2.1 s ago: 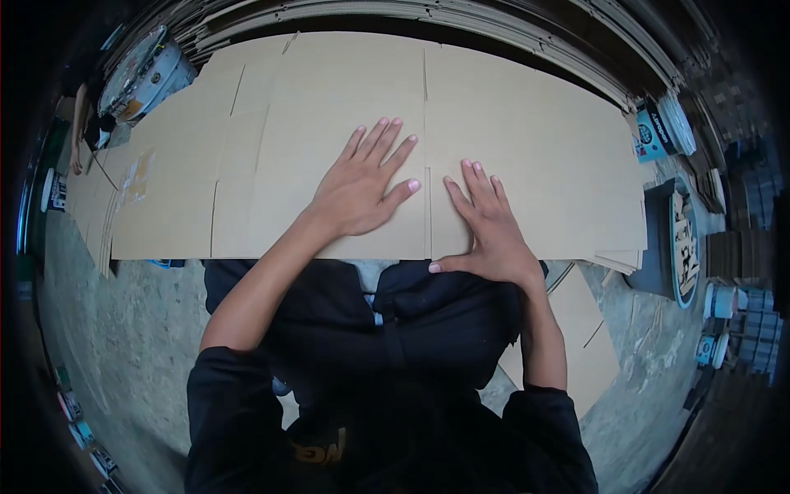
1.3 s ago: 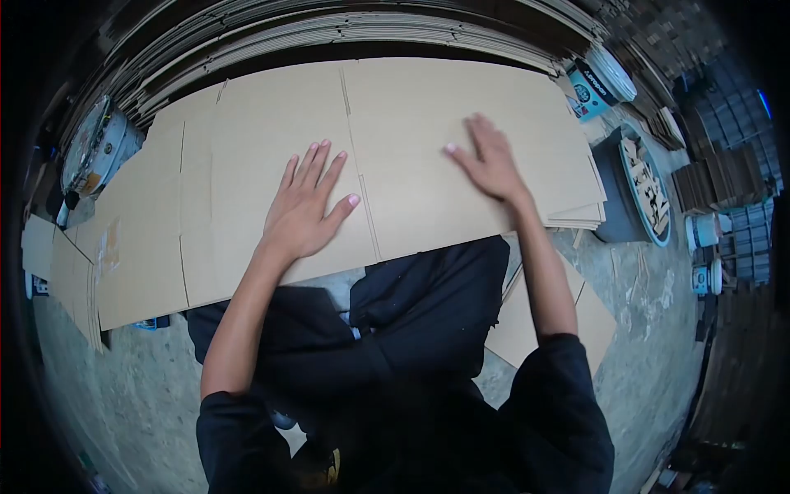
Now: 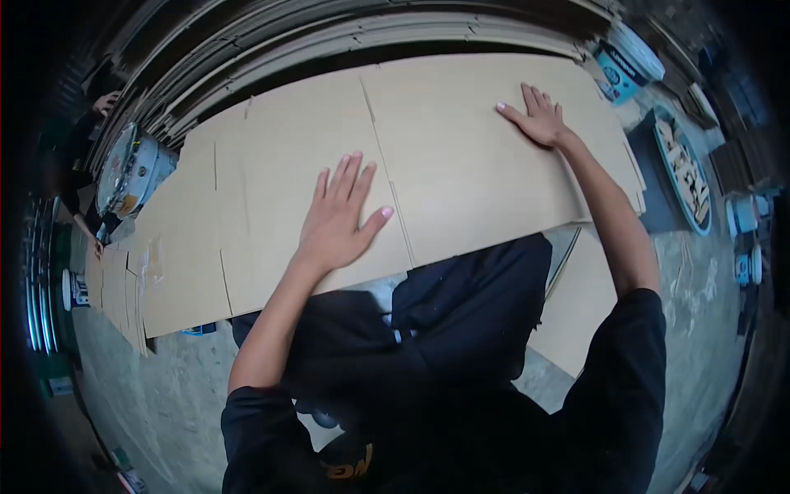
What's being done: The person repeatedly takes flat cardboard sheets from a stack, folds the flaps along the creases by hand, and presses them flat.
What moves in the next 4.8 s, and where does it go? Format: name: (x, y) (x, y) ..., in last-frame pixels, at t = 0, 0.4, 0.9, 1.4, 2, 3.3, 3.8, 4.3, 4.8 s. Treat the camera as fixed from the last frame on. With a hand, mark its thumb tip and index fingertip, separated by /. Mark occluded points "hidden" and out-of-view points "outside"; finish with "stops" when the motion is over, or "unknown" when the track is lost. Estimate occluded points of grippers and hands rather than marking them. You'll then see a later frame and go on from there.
left hand: (384, 211)/(369, 163) (388, 210)/(371, 161) (391, 211)/(371, 162) (391, 211)/(371, 164) (390, 211)/(370, 161) (391, 214)/(373, 171) (376, 171)/(348, 103) (368, 160)/(346, 101) (366, 142)/(352, 125)
right hand: (494, 111)/(526, 84) (492, 105)/(524, 78) (493, 108)/(521, 82) (487, 131)/(511, 98) (425, 278)/(415, 201) (404, 263)/(417, 195) stops

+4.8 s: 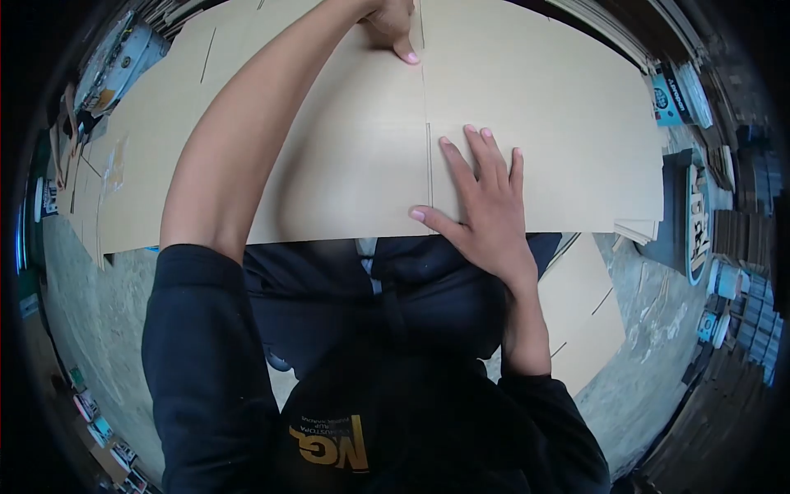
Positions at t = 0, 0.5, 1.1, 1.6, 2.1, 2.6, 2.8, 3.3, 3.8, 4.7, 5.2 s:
left hand: (406, 60)/(392, 38) (405, 64)/(391, 41) (403, 75)/(407, 0) unknown

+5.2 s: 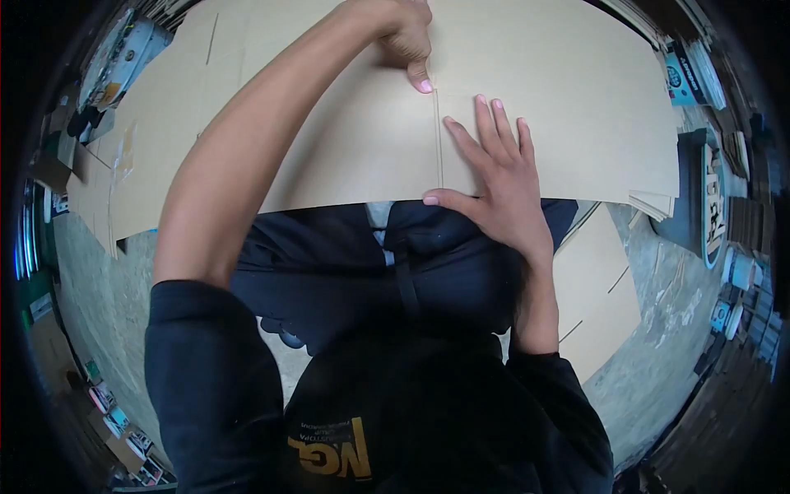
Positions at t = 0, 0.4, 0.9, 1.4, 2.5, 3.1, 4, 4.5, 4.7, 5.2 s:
left hand: (413, 64)/(409, 13) (418, 74)/(403, 51) (412, 66)/(406, 19) (419, 64)/(395, 37) (409, 51)/(390, 3) (411, 30)/(399, 15) (414, 22)/outside (401, 89)/(390, 57) (381, 175)/(367, 131) (422, 213)/(422, 204)

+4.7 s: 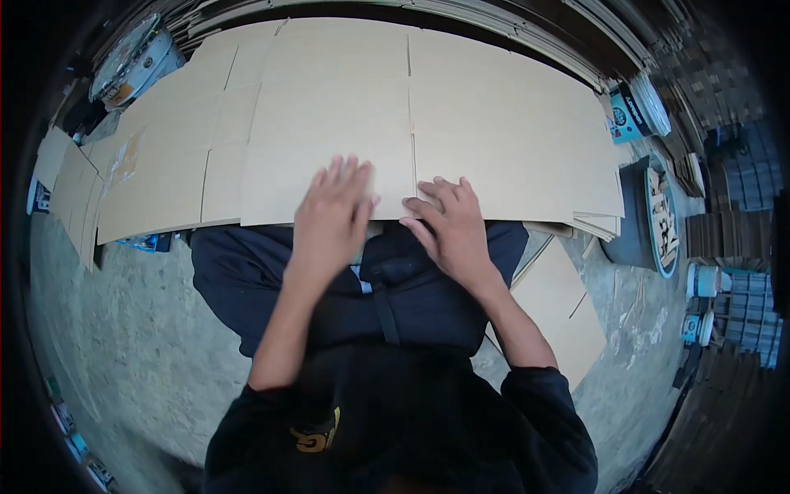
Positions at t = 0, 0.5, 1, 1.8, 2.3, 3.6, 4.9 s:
slotted brown cardboard sheet: (411, 116) (417, 116) (664, 225) (545, 334) (547, 326) (552, 308) (552, 308)
slotted brown cardboard sheet: hidden hidden (384, 99) (384, 99) (384, 99) (394, 110) (348, 122)
left hand: (372, 194)/(363, 161) (395, 244)/(395, 239) (381, 257)/(379, 248) (379, 256)/(377, 250) (380, 256)/(376, 250) (326, 248)/(325, 243) (203, 216)/(185, 200)
right hand: (404, 233)/(410, 199) (423, 224)/(417, 200) (727, 321)/(732, 314) (530, 395)/(529, 391) (532, 387)/(531, 381) (604, 200)/(624, 215) (397, 163)/(438, 120)

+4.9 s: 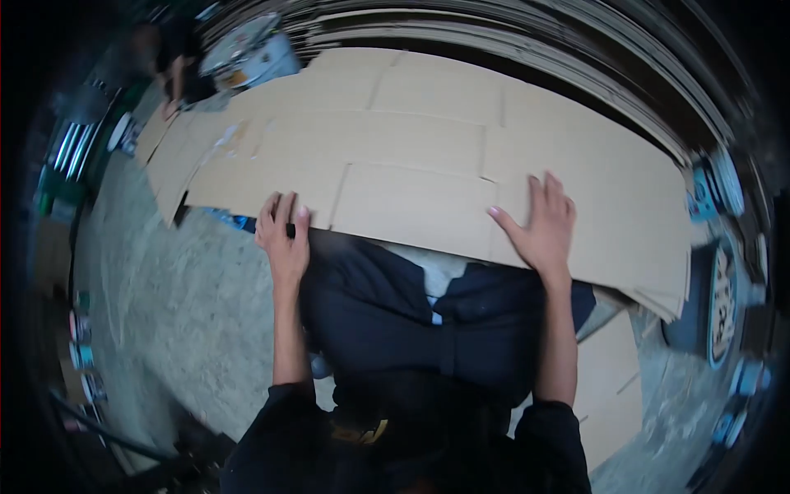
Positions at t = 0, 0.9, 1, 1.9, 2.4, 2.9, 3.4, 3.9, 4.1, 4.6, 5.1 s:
slotted brown cardboard sheet: (451, 161) (463, 160) (475, 166) (502, 181) (481, 169) (492, 171) (499, 174) (493, 169) (493, 169) (494, 169) (488, 165)
left hand: (304, 214)/(289, 195) (388, 198)/(356, 138) (450, 234)/(465, 170) (424, 129)/(402, 92) stops
right hand: (494, 213)/(535, 178) (507, 213)/(541, 182) (511, 211)/(545, 181) (508, 213)/(539, 180) (511, 214)/(544, 182) (511, 211)/(541, 181) (600, 182)/(627, 172) (519, 198)/(536, 178) (501, 209)/(526, 182) (490, 244)/(517, 198) (483, 267)/(502, 207)

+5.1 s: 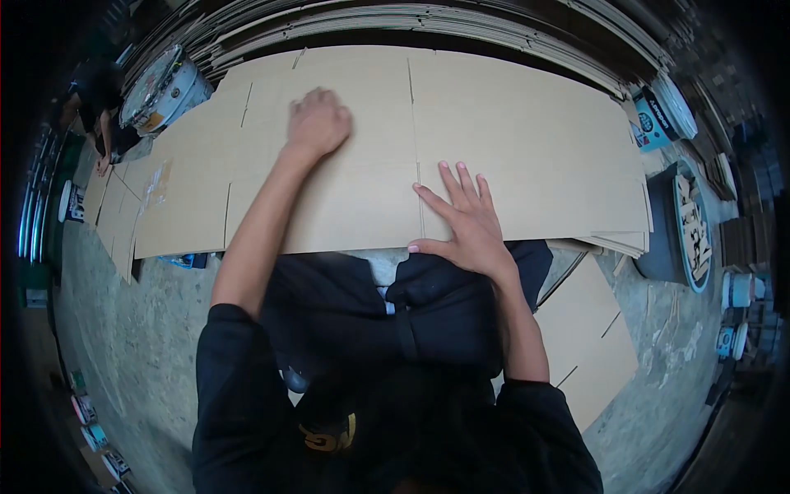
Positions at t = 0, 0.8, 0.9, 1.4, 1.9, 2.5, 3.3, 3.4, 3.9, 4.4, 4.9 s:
left hand: (344, 110)/(327, 93) (411, 101)/(399, 78) (410, 102)/(398, 78) (405, 127)/(398, 83) (406, 121)/(398, 71) (404, 121)/(389, 103) (410, 117)/(394, 105) (402, 115)/(388, 91) (404, 125)/(394, 66) (404, 130)/(394, 69) (405, 140)/(399, 83)

